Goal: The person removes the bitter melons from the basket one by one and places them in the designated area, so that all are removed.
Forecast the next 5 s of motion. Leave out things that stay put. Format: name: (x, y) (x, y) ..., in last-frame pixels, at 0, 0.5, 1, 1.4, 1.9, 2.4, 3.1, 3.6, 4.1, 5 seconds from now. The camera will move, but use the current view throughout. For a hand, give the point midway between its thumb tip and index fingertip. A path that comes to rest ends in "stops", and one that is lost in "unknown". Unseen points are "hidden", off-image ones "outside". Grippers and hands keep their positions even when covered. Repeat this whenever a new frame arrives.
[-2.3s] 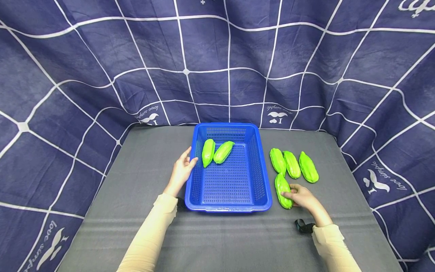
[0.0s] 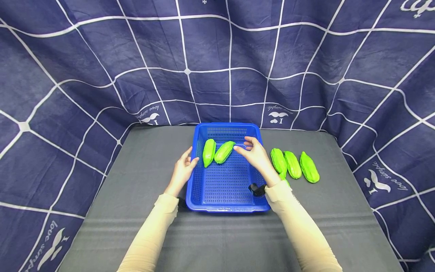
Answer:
green bitter melon: (224, 152) (224, 152) (224, 152) (225, 152) (224, 152) (225, 151) (231, 148) (236, 142) (248, 141) (293, 146)
right hand: (239, 142) (230, 145) (224, 147) (221, 152) (220, 153) (223, 155) (229, 152) (237, 145) (249, 144) (295, 151)

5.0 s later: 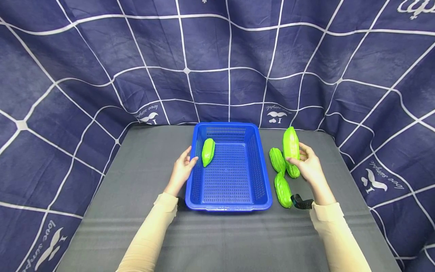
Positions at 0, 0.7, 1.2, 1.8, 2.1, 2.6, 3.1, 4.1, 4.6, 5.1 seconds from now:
green bitter melon: (292, 146) (299, 168) (297, 183) (299, 189) stops
right hand: (294, 151) (303, 176) (302, 189) (303, 195) (302, 197) (302, 196) (305, 186) (274, 155) (248, 145) (227, 144)

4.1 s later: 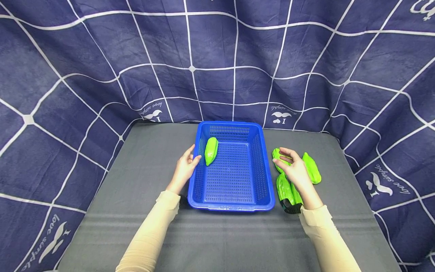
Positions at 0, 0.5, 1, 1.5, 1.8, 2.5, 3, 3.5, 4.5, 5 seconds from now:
right hand: (277, 155) (251, 145) (230, 144) (220, 143) (217, 145) (212, 151) (212, 154) (210, 155) (211, 153) (219, 150)

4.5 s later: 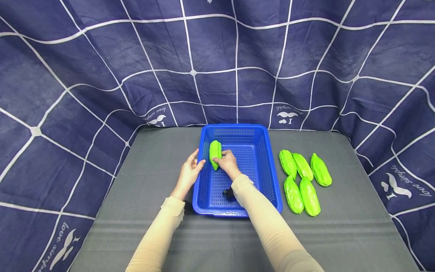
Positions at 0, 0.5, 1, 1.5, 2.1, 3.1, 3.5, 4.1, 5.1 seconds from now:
green bitter melon: (215, 154) (222, 151) (230, 145) (243, 147) (269, 150) (322, 172) (324, 180) (325, 193) (323, 197)
right hand: (215, 157) (223, 154) (233, 148) (246, 151) (273, 155) (326, 178) (330, 186) (333, 199) (329, 202)

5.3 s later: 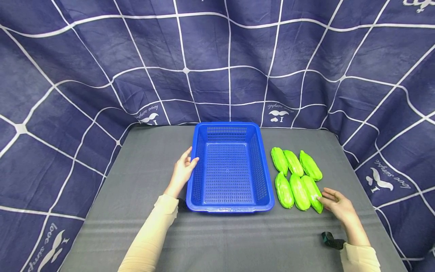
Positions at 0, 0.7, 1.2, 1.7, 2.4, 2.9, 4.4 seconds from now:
left hand: (191, 153) (191, 153) (191, 153) (190, 153) (190, 153) (190, 153) (190, 126)
right hand: (321, 195) (322, 187) (315, 178) (302, 168) (282, 156) (271, 149) (255, 124)

